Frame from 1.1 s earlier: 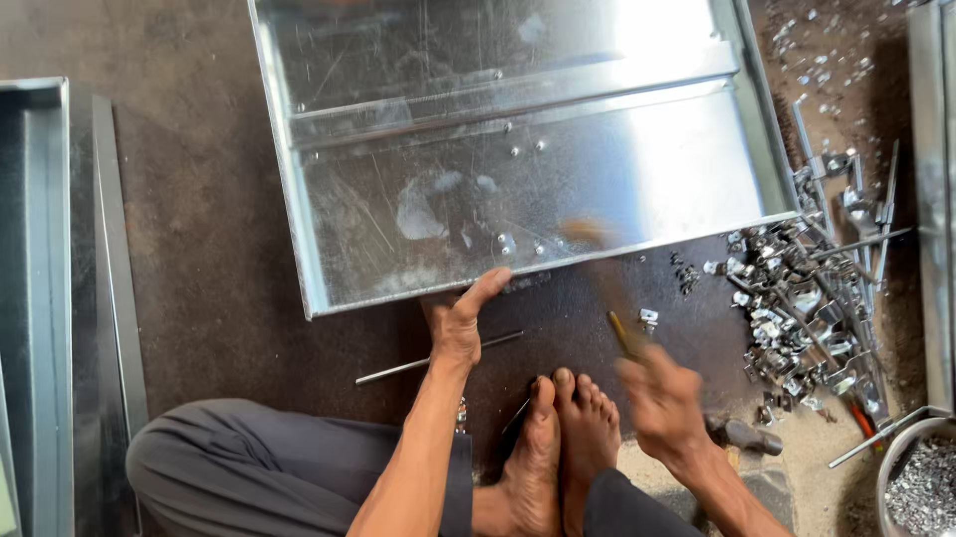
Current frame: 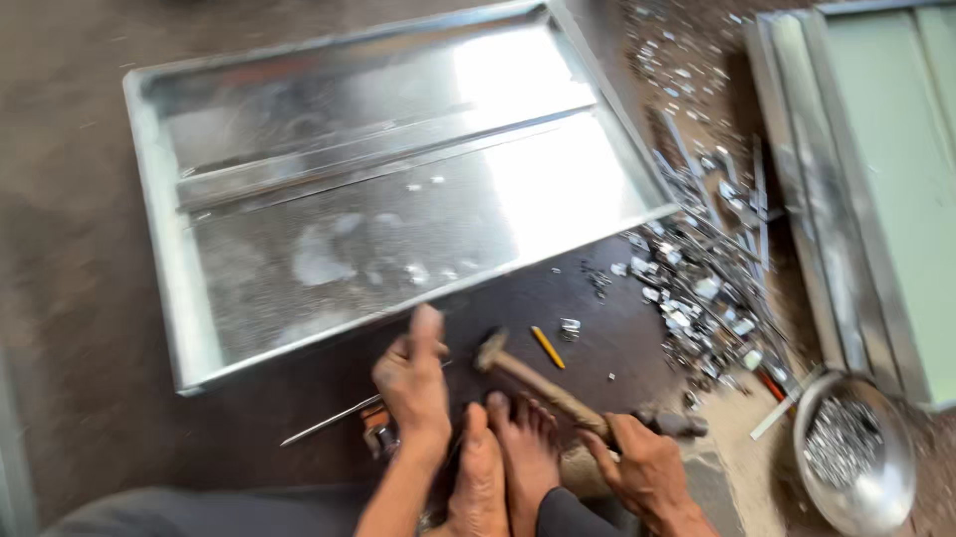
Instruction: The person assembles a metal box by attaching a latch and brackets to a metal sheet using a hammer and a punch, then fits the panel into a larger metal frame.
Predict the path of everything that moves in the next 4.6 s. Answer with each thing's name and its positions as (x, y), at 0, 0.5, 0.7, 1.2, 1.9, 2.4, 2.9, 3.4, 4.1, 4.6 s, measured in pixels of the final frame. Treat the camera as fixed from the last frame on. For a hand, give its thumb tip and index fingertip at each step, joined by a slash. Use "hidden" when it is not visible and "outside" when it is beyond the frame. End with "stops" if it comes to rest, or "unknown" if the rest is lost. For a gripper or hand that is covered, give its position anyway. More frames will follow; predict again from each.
shiny sheet-metal tray panel: (396, 186) (396, 186) (396, 186) (396, 186) (396, 186) (396, 186) (405, 63) (363, 19) (466, 194) (452, 166)
small metal bracket: (571, 328) (554, 310) (524, 311) (515, 299) (521, 327) (504, 319) (448, 151) outside hidden hidden
left hand: (447, 325)/(445, 348) (549, 324)/(553, 312) (524, 317)/(526, 305) (517, 314)/(517, 308) (517, 327)/(522, 317) (471, 315)/(467, 288) (365, 60)/outside outside (477, 356)/(468, 347) (420, 275)/(417, 273)
right hand: (589, 435)/(607, 427) (615, 335)/(619, 320) (588, 278)/(580, 249) (540, 309)/(544, 295) (533, 325)/(527, 316) (520, 324)/(511, 308) (468, 183)/(473, 161) (390, 15)/outside (497, 276)/(497, 283) (484, 266)/(479, 263)

